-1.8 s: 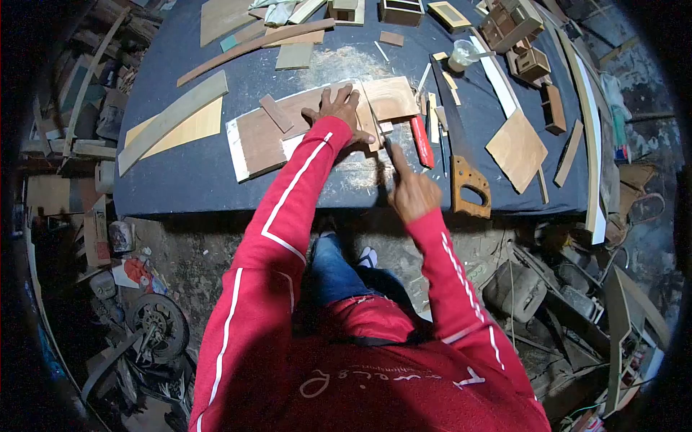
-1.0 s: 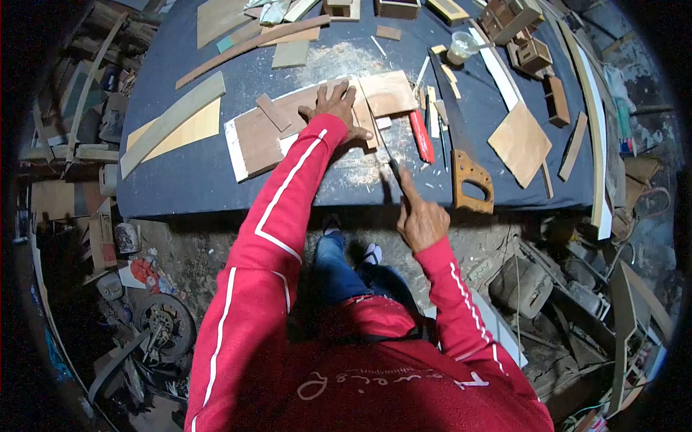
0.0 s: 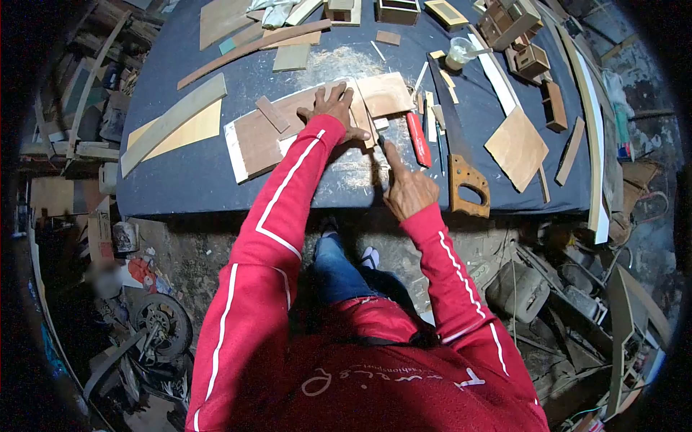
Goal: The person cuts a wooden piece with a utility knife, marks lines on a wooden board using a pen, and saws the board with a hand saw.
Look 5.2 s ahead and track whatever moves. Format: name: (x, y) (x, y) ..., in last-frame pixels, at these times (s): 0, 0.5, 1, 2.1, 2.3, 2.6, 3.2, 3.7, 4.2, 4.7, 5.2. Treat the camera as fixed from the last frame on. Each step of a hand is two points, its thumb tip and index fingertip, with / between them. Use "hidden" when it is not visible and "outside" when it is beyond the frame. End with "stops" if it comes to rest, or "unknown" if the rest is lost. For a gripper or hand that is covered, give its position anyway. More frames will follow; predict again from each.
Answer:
small hacksaw with blue blade and black handle: (381, 138) (384, 147) (393, 164) (385, 150) (383, 140) (429, 184) (375, 106) (477, 72) (454, 96) (394, 130) (391, 144)
small squarish plywood piece: (383, 96) (383, 97) (382, 97) (380, 95) (381, 95) (381, 95) (383, 87) (398, 63) (375, 76) (352, 94) (358, 98)
left hand: (366, 141)/(350, 90) (367, 142)/(351, 90) (364, 141)/(350, 92) (369, 140)/(349, 89) (365, 140)/(350, 92) (365, 139)/(349, 91) (363, 118)/(347, 90) (378, 38)/(378, 31) (356, 62)/(349, 67) (341, 81)/(332, 81) (352, 89)/(342, 76)
right hand: (396, 178)/(389, 141) (401, 188)/(396, 150) (405, 209)/(407, 171) (399, 192)/(396, 152) (400, 182)/(397, 144) (423, 227)/(431, 211) (375, 146)/(385, 134) (439, 87)/(449, 87) (416, 120)/(426, 125) (407, 180)/(416, 147) (404, 191)/(407, 158)

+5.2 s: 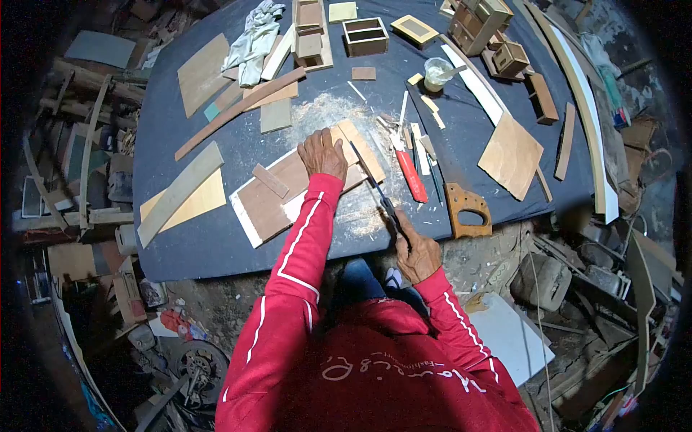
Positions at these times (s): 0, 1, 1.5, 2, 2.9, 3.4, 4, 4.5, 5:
small hacksaw with blue blade and black handle: (384, 197) (372, 185) (374, 184) (369, 175) (371, 185) (362, 170) (372, 188) (362, 173) (366, 178)
left hand: (339, 142)/(327, 130) (338, 141)/(329, 135) (334, 142)/(328, 137) (335, 138)/(326, 133) (328, 124)/(324, 131) stops
right hand: (404, 238)/(401, 207) (390, 219)/(385, 188) (393, 220)/(386, 186) (387, 210)/(379, 176) (394, 223)/(382, 185) (385, 208)/(371, 173) (391, 222)/(381, 189) (384, 204)/(373, 173) (389, 213)/(378, 179)

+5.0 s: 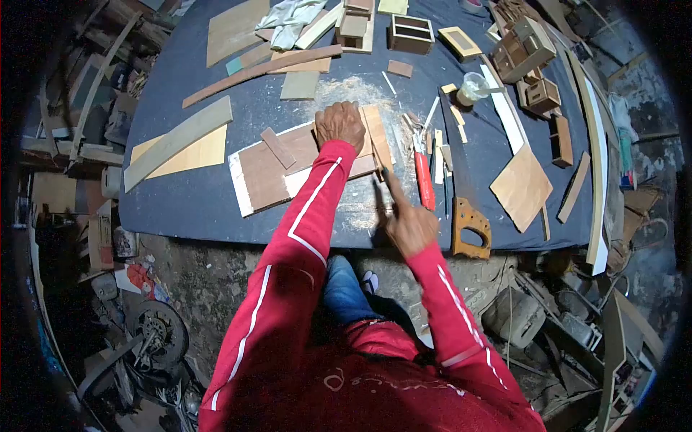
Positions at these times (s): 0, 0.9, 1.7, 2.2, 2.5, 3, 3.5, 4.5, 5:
small hacksaw with blue blade and black handle: (384, 170) (390, 183) (379, 154) (389, 180) (388, 183) (386, 175) (381, 164) (391, 185) (380, 160)
right hand: (398, 212)/(396, 173) (404, 222)/(399, 187) (390, 190)/(388, 157) (396, 219)/(398, 183) (402, 226)/(401, 188) (394, 215)/(396, 180) (389, 203)/(392, 170) (402, 229)/(404, 192) (391, 200)/(394, 167)

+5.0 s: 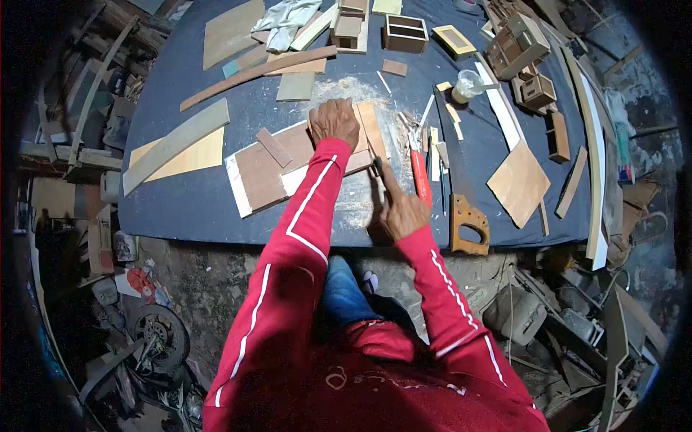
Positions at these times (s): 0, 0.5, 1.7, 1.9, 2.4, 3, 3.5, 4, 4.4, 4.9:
small hacksaw with blue blade and black handle: (376, 158) (382, 177) (377, 161) (382, 173) (378, 164) (372, 153) (387, 184) (375, 157) (374, 154) (384, 182)
right hand: (388, 197)/(390, 164) (393, 216)/(394, 183) (390, 199)/(390, 165) (394, 209)/(394, 175) (394, 205)/(391, 167) (386, 192)/(385, 157) (399, 215)/(397, 180) (388, 198)/(386, 162) (386, 193)/(384, 160) (396, 219)/(395, 182)

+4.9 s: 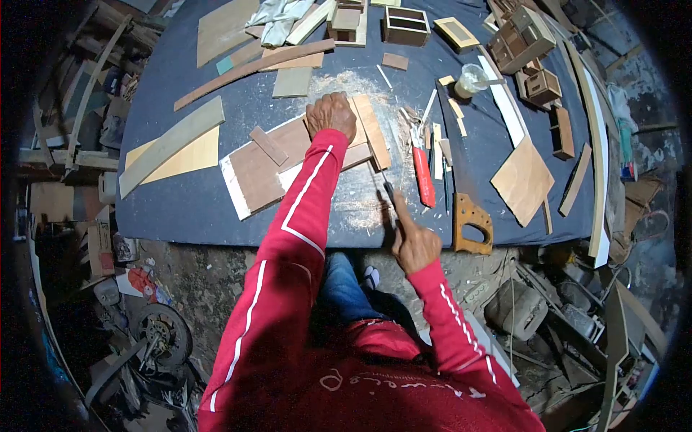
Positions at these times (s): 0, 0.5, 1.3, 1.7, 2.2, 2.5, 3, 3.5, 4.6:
small hacksaw with blue blade and black handle: (386, 183) (376, 157) (372, 145) (374, 151) (378, 161) (374, 154) (378, 161) (389, 191) (451, 173)
small squarish plywood piece: (353, 122) (352, 122) (350, 119) (350, 120) (349, 120) (349, 120) (348, 121) (346, 124) (329, 123)
left hand: (340, 103)/(340, 104) (342, 99)/(340, 104) (340, 98)/(339, 101) (340, 97)/(337, 101) (341, 94)/(337, 100) (340, 95)/(336, 102) (341, 89)/(335, 98) (340, 93)/(335, 102) (316, 105)/(318, 103)
right hand: (398, 220)/(397, 183) (389, 197)/(387, 163) (388, 190)/(383, 154) (388, 187)/(384, 154) (395, 201)/(391, 165) (388, 189)/(385, 159) (398, 196)/(394, 158) (409, 231)/(406, 192) (455, 225)/(455, 217)

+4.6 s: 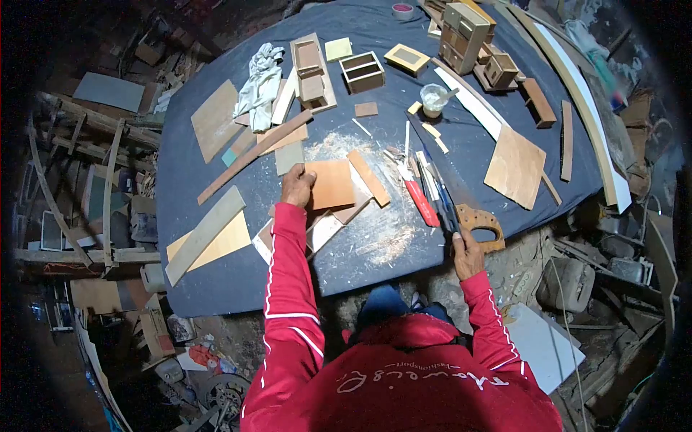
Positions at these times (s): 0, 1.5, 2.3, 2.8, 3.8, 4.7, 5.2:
small hacksaw with blue blade and black handle: (442, 191) (490, 177) stops
small squarish plywood piece: (330, 184) (455, 174) stops
narrow orange plywood strip: (369, 177) (369, 177) (369, 177) (361, 173) (373, 174) (377, 186) (381, 189)
short brown wood strip: (286, 218) (286, 218) (375, 176) (397, 185) stops
long grey plank: (204, 233) (204, 233) (201, 236) (248, 219) (285, 214) stops
left hand: (313, 175)/(314, 172) (257, 238)/(251, 236) (222, 233)/(209, 208) (289, 218)/(276, 181) (363, 163)/(366, 162) (359, 172)/(364, 170) (376, 184)/(369, 172)
right hand: (458, 236)/(458, 228) (454, 191)/(459, 177) (376, 188)/(384, 181) (374, 199)/(384, 182) (391, 210)/(388, 211) (398, 201)/(379, 208) (395, 212)/(385, 212)

